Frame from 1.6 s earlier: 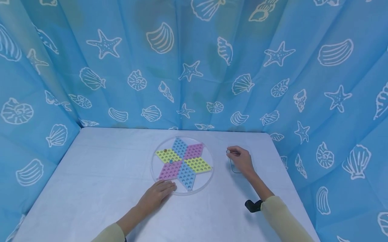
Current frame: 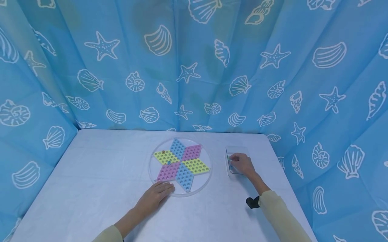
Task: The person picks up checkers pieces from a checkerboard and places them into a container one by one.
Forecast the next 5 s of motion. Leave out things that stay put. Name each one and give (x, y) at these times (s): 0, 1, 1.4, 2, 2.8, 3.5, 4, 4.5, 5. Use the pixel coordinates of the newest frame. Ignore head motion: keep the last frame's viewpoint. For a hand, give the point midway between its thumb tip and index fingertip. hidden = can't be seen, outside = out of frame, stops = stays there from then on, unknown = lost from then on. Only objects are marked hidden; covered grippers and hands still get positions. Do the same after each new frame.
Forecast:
right hand: (232, 158) (232, 159) (233, 157) (224, 152) (204, 158) (187, 160) (178, 159) (174, 161) (173, 161)

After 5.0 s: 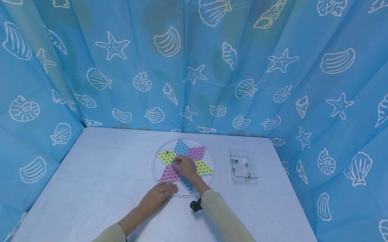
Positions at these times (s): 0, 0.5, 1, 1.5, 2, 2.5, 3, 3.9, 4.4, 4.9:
blue glass marble: (173, 164) (177, 162) (191, 156) (213, 154) (229, 155) (236, 158) (235, 160) hidden hidden hidden
right hand: (177, 162) (181, 160) (194, 154) (215, 152) (230, 153) (237, 156) (237, 159) (235, 162) (235, 163) (235, 158)

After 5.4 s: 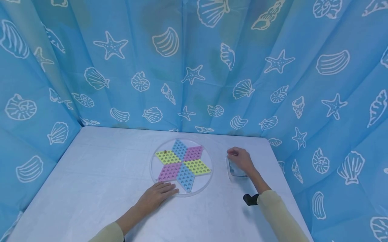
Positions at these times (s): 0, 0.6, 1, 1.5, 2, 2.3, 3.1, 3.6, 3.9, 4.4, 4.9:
right hand: (229, 152) (214, 148) (204, 148) (194, 151) (183, 150) (178, 150) (173, 150) stops

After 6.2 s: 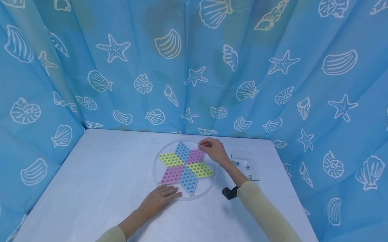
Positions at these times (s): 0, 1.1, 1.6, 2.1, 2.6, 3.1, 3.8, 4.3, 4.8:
reddish-brown glass marble: (199, 145) (230, 150) (235, 157) (236, 161) (235, 163) hidden hidden hidden hidden
right hand: (202, 145) (231, 149) (237, 156) (238, 159) (236, 161) (236, 162) stops

